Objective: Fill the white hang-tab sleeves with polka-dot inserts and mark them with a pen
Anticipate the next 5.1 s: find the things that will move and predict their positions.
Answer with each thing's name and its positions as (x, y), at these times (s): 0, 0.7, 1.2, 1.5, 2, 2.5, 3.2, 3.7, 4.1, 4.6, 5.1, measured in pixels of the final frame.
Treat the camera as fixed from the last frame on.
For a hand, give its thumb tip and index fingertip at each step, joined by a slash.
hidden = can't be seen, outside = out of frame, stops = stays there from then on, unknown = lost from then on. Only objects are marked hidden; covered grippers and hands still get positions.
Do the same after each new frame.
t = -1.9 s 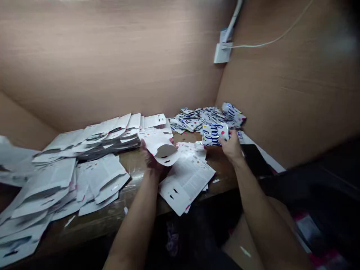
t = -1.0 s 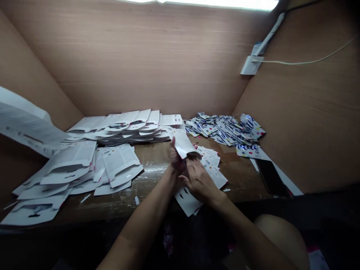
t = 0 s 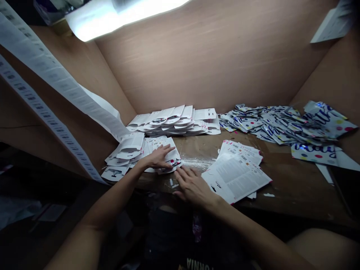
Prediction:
white hang-tab sleeve: (168, 153) (168, 151) (155, 145) (158, 147) stops
white hang-tab sleeve: (237, 178) (237, 178) (234, 179) (225, 156) (237, 148) (237, 142) (215, 141) (218, 141) (216, 140) (218, 139) (219, 140)
polka-dot foil insert: (315, 152) (315, 152) (315, 152) (315, 152) (315, 152) (315, 152) (315, 152) (315, 152) (274, 157) (226, 163) (222, 168)
white hang-tab sleeve: hidden hidden hidden hidden hidden (224, 162) (240, 158) (240, 158) (240, 158) hidden hidden
left hand: (172, 169)/(174, 149) (174, 164)/(184, 157) (166, 157)/(171, 152) (205, 141)/(226, 151) (221, 130)/(246, 138) (217, 135)/(235, 136) (202, 129)/(226, 130) (209, 130)/(224, 128) (206, 129)/(224, 128) (206, 131)/(226, 132) (206, 132)/(226, 132)
right hand: (177, 193)/(175, 174) (168, 188)/(170, 170) (228, 200)/(224, 191) (236, 176)/(224, 167) (243, 161)/(246, 159) (247, 156)/(248, 161) (231, 157)/(229, 158) (258, 147)/(257, 156) unknown

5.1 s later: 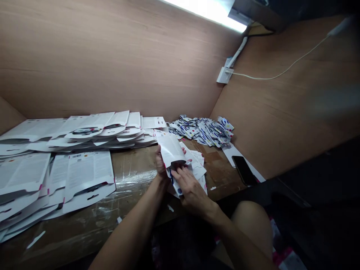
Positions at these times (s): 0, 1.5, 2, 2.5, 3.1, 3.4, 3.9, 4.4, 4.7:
white hang-tab sleeve: (172, 151) (113, 121) stops
white hang-tab sleeve: hidden hidden (182, 148) (179, 158) (169, 149) (166, 148) (169, 149) (171, 147) (173, 151)
pile of polka-dot foil inserts: (202, 130) (202, 130) (202, 130) (202, 130) (202, 130) (202, 130) (203, 129) (209, 139) (210, 143)
right hand: (179, 188)/(169, 171) (125, 157)/(132, 151) (190, 162)/(193, 157) (188, 174)/(183, 167) (184, 145)/(182, 154) (184, 135)/(186, 119) (184, 126)/(180, 123) (212, 170)/(209, 156) (213, 165)/(210, 162)

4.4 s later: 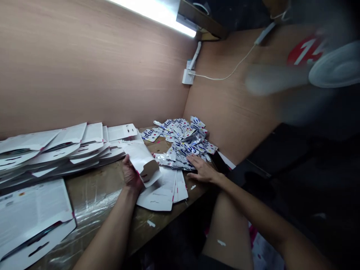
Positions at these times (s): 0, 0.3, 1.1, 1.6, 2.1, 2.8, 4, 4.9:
white hang-tab sleeve: (142, 160) (144, 163) (139, 164) (135, 164) (143, 166) (144, 165) outside hidden
polka-dot foil insert: (179, 160) (180, 163) (182, 162) (177, 193) (174, 182) (155, 190) hidden hidden
white hang-tab sleeve: (159, 191) (159, 191) (159, 191) (159, 191) (159, 191) (159, 191) (142, 182) (146, 170)
left hand: (129, 154)/(143, 148) (130, 156)/(148, 151) (124, 157)/(141, 149) (117, 157)/(138, 149) (127, 157)/(147, 151) (133, 159)/(153, 156) unknown
right hand: (191, 171)/(186, 158) (190, 167)/(188, 164) (195, 154)/(195, 153) (187, 206)/(175, 195) (177, 196)/(167, 188) (157, 189)/(147, 183) (144, 169)/(145, 164) (183, 169)/(185, 158)

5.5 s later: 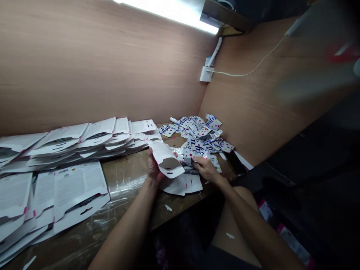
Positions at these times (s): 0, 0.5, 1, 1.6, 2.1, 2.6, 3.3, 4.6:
white hang-tab sleeve: (166, 160) (161, 154) (160, 153) (159, 151) (65, 137) hidden hidden hidden
polka-dot foil insert: (190, 160) (172, 177) (167, 172) hidden hidden hidden hidden hidden
white hang-tab sleeve: hidden hidden hidden hidden hidden (175, 158) (167, 160) (165, 158)
polka-dot foil insert: hidden hidden hidden hidden hidden hidden (199, 159) (183, 167)
right hand: (195, 162)/(192, 161) (184, 164)/(179, 163) (178, 178)/(166, 169) (168, 172)/(166, 171) (117, 174)/(116, 165) (182, 170)/(178, 166) (196, 158)/(198, 161) (188, 176)/(188, 172)

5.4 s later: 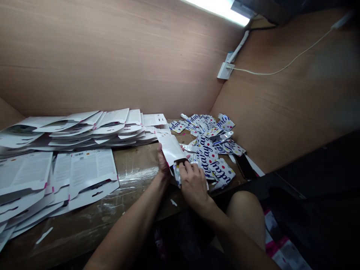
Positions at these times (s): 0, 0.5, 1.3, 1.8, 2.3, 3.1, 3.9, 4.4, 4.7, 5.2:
white hang-tab sleeve: (172, 149) (179, 136) (115, 122) hidden hidden hidden hidden hidden hidden hidden
white hang-tab sleeve: hidden hidden (174, 152) (161, 144) (160, 140) (172, 150) (174, 152) (176, 148) (176, 147) (181, 135)
polka-dot foil insert: (223, 173) (223, 173) (223, 173) (223, 173) (223, 173) (223, 173) (237, 171) (189, 173) (181, 173) hidden
right hand: (185, 174)/(178, 165) (173, 153)/(171, 153) (199, 167)/(200, 160) (178, 154)/(179, 147) (176, 151)/(175, 145) (188, 155)/(183, 166) (233, 166)/(235, 161) (196, 182)/(187, 178) (184, 178)/(175, 172) (184, 157)/(180, 156)

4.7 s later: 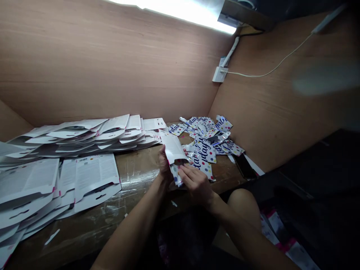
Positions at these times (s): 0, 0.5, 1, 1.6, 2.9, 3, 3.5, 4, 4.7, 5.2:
white hang-tab sleeve: (174, 149) (178, 137) (108, 126) (108, 126) (108, 126) (108, 126) (108, 126) (108, 126) (108, 126) hidden
white hang-tab sleeve: hidden hidden (179, 157) (183, 169) (171, 155) (172, 155) (174, 154) (173, 151) (177, 132) (88, 125)
polka-dot foil insert: hidden hidden (219, 161) (219, 161) (219, 161) (219, 161) (217, 156) (198, 159) hidden hidden
polka-dot foil insert: (185, 177) (185, 177) (187, 166) (189, 161) (196, 159) (196, 159) (196, 159) hidden hidden (187, 158)
left hand: (164, 145)/(183, 146) (170, 147)/(180, 145) (174, 155)/(174, 162) (178, 159)/(175, 160) (156, 146)/(182, 145) (157, 147)/(183, 145) (163, 144)/(177, 141) (164, 145)/(181, 147) unknown
right hand: (182, 178)/(174, 173) (181, 158)/(178, 157) (154, 163)/(155, 164) (194, 167)/(195, 158) (184, 169)/(183, 165) (185, 167)/(183, 165) (205, 166)/(209, 157) (203, 176)/(198, 172) (172, 152)/(171, 153) (174, 162)/(179, 154)

